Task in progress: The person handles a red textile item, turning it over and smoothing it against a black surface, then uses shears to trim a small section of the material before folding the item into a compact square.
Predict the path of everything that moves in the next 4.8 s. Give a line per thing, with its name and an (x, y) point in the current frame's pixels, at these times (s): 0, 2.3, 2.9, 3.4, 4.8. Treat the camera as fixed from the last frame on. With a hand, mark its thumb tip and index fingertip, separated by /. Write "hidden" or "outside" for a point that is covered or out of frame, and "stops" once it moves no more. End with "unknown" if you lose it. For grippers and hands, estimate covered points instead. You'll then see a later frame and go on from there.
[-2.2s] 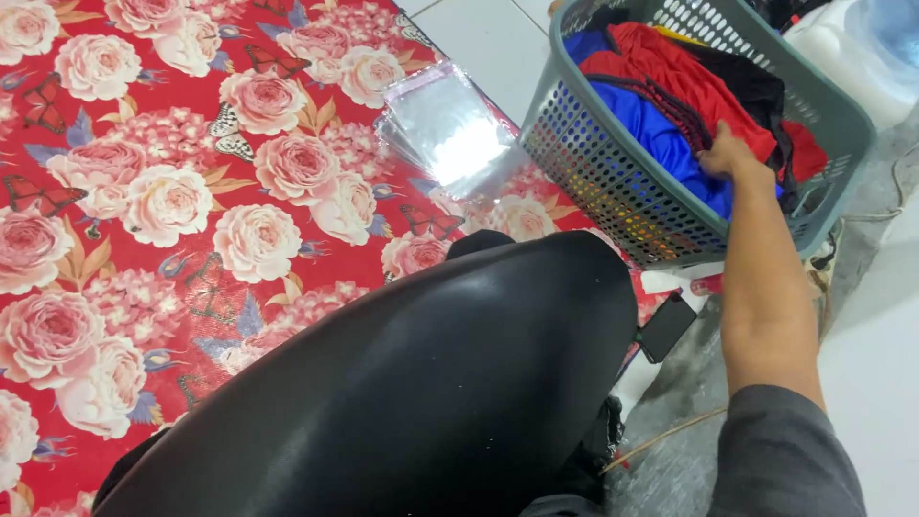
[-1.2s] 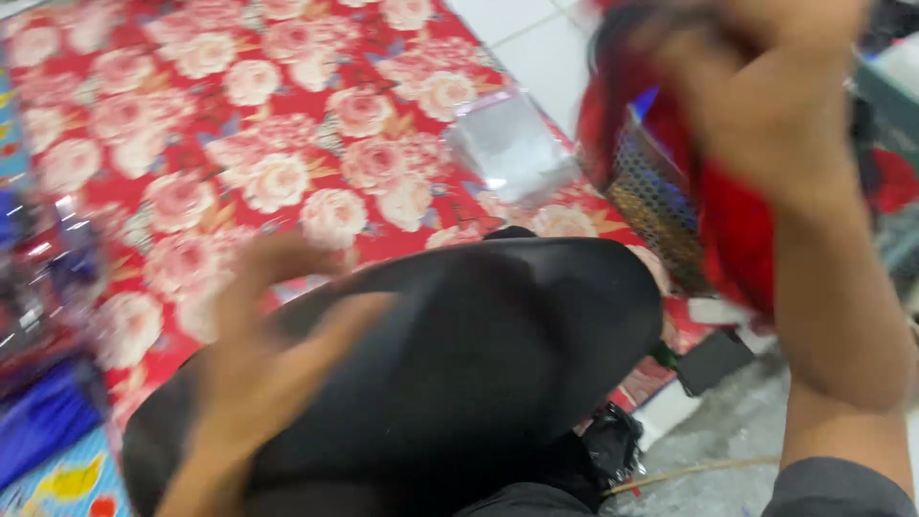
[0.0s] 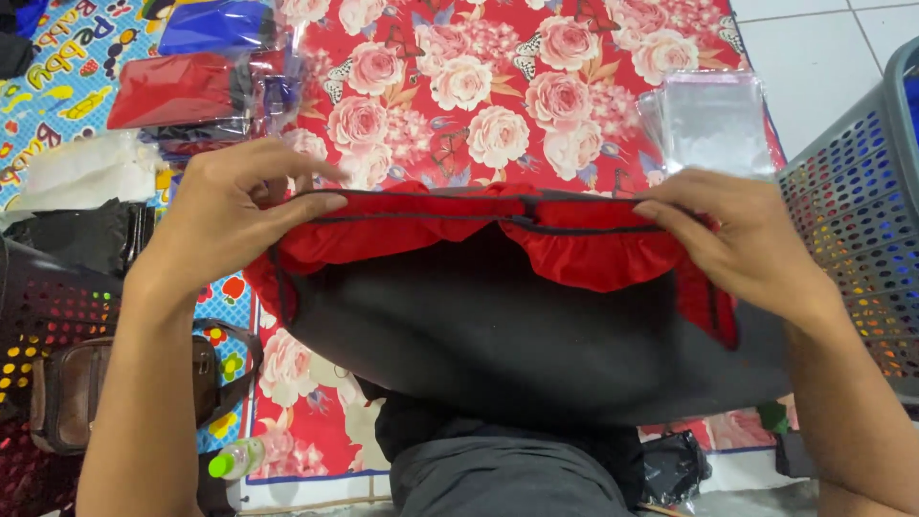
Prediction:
red fabric cover with black elastic trim: (495, 223) (488, 227) (484, 240) (511, 227) (524, 228)
left hand: (331, 208)/(331, 179) (259, 291)/(238, 252) (277, 325)/(260, 328) (501, 302)/(513, 288) (518, 252)/(524, 266)
right hand: (650, 210)/(646, 200) (814, 327)/(807, 327) (706, 341)/(705, 332) (546, 312)/(540, 300) (559, 269)/(547, 271)

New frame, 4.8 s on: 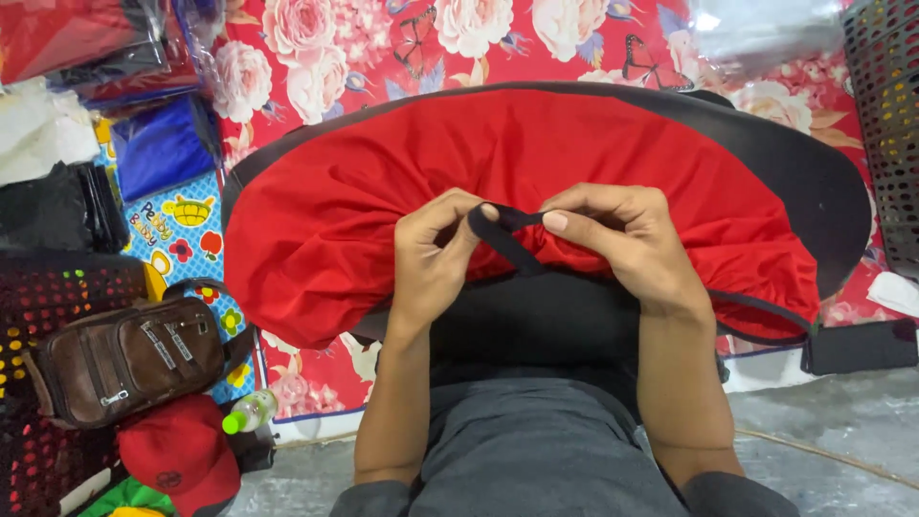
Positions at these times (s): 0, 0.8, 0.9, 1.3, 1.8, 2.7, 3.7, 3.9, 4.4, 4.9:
red fabric cover with black elastic trim: (503, 165) (524, 161) (524, 157) (524, 168) (515, 172) (515, 165) (524, 170) (525, 164) (501, 176) (461, 172)
left hand: (494, 203)/(505, 219) (537, 227)/(527, 209) (528, 232)/(524, 214) (500, 251)/(503, 232) (476, 228)/(488, 245) (453, 216)/(458, 218) (460, 212)/(459, 215) (469, 240)/(476, 233) (410, 240)/(396, 214) (521, 217)/(526, 231)
right hand: (554, 214)/(539, 218) (536, 229)/(527, 212) (545, 237)/(540, 204) (593, 242)/(591, 232) (645, 234)/(644, 251) (627, 232)/(631, 224) (649, 217)/(637, 230) (629, 241)/(627, 228) (610, 216)/(608, 238) (602, 220)/(603, 242)

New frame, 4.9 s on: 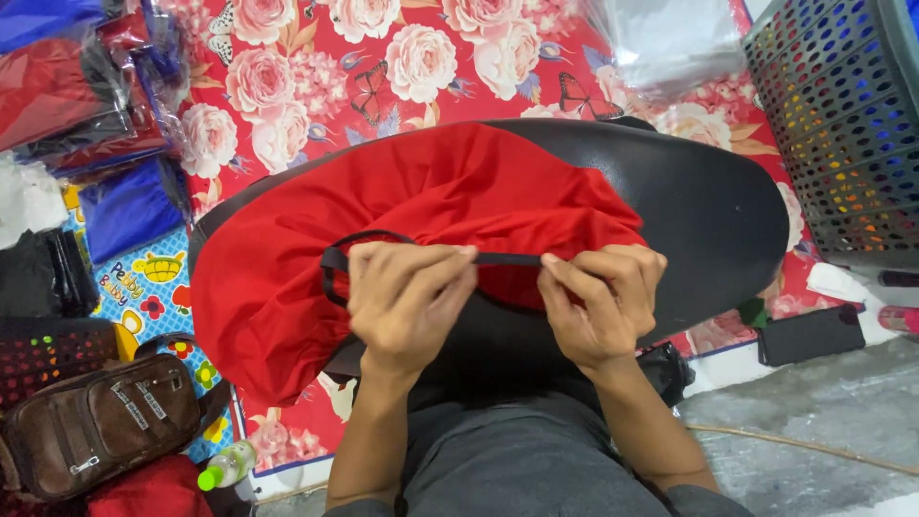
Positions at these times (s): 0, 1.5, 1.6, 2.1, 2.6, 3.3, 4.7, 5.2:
left hand: (468, 244)/(471, 256) (366, 244)/(379, 269) (361, 245)/(375, 272) (394, 260)/(407, 273) (481, 302)/(473, 276) (391, 247)/(400, 254) (418, 267)/(427, 268) (367, 265)/(388, 258)
right hand: (543, 239)/(546, 259) (584, 238)/(572, 277) (583, 238)/(572, 277) (574, 240)/(587, 245) (568, 247)/(566, 257) (576, 245)/(582, 258) (572, 252)/(566, 269) (570, 246)/(572, 266)

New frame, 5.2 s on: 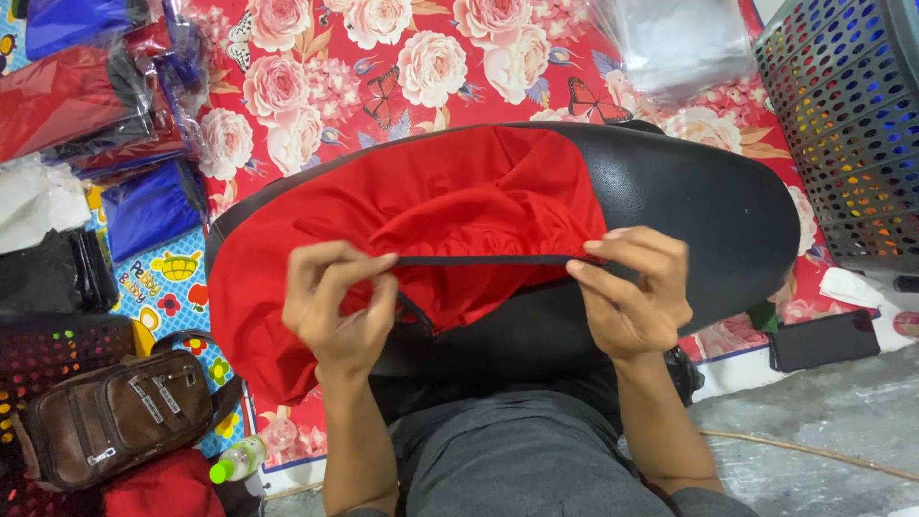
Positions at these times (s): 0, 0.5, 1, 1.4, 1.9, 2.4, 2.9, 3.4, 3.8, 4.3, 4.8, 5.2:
red fabric cover with black elastic trim: (409, 218) (399, 220) (505, 245) (507, 245) (510, 248) (489, 274) (485, 274) (485, 274) (453, 269) (412, 283) (371, 261) (382, 228)
left hand: (370, 259)/(392, 252) (477, 255)/(481, 273) (334, 275)/(336, 293) (346, 269)/(353, 284) (338, 266)/(345, 281) (345, 268)/(359, 295) (338, 253)/(354, 279) (359, 275)/(357, 260) (286, 278)/(285, 269) (191, 317)/(185, 308) (202, 351)/(168, 313) (415, 291)/(370, 260)
right hand: (570, 241)/(572, 261) (544, 251)/(545, 267) (608, 222)/(605, 247) (606, 232)/(602, 254) (606, 234)/(604, 256) (598, 251)/(595, 261) (587, 218)/(577, 227) (582, 246)/(570, 225) (584, 251)/(579, 221) (565, 229)/(562, 214) (565, 204)/(550, 181) (582, 211)/(573, 186)

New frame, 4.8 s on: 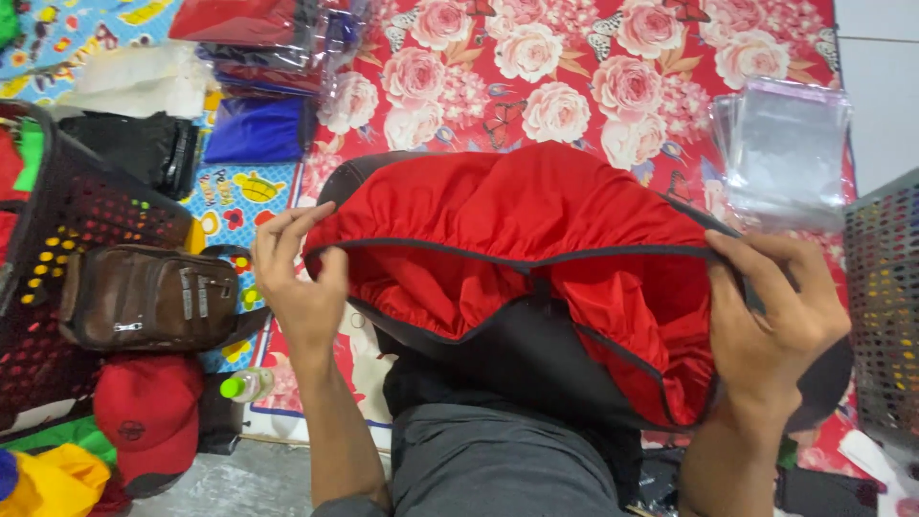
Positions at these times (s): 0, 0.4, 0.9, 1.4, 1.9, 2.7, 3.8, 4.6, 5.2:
red fabric cover with black elastic trim: (531, 237) (531, 216) (546, 211) (569, 228) (544, 205) (536, 215) (531, 217) (539, 222) (539, 227)
left hand: (335, 253)/(334, 208) (545, 280)/(533, 236) (536, 253)/(543, 229) (552, 249)/(557, 244) (553, 255)/(548, 242) (529, 256)/(544, 261) (560, 287)/(561, 258) (487, 244)/(504, 259) (496, 244)/(507, 254)
right hand: (715, 258)/(720, 233) (724, 271)/(736, 245) (727, 293)/(742, 261) (741, 269)/(743, 252) (612, 262)/(625, 225) (623, 255)/(615, 266) (638, 269)/(638, 272) (699, 285)/(698, 300) (693, 307)/(687, 323)

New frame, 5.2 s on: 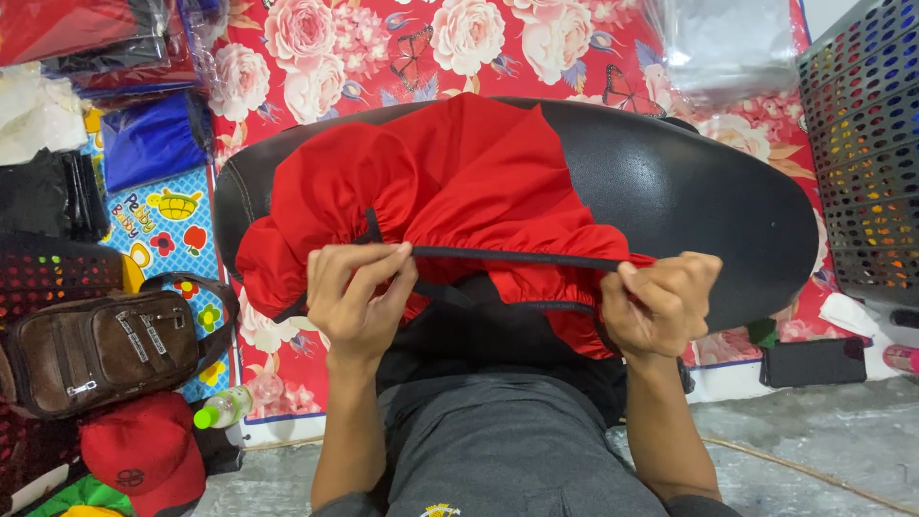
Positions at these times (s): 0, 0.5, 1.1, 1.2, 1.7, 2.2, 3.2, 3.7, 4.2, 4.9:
red fabric cover with black elastic trim: (438, 208) (432, 202) (410, 200) (408, 202) (412, 198) (420, 198) (438, 190) (436, 192) (427, 196) (415, 203)
left hand: (396, 239)/(406, 250) (471, 261)/(482, 249) (474, 249)/(485, 244) (476, 252)/(487, 246) (495, 261)/(489, 249) (513, 260)/(500, 249) (500, 256)/(492, 248) (515, 258)/(509, 247) (528, 262)/(516, 247) (527, 266)/(515, 253)
right hand: (624, 250)/(622, 269) (582, 297)/(574, 321) (499, 320)/(507, 311) (527, 289)/(531, 273) (512, 264)/(502, 252) (515, 267)/(508, 259) (694, 244)/(698, 246) (833, 279)/(825, 307) (564, 267)/(570, 254) (522, 270)/(524, 266)

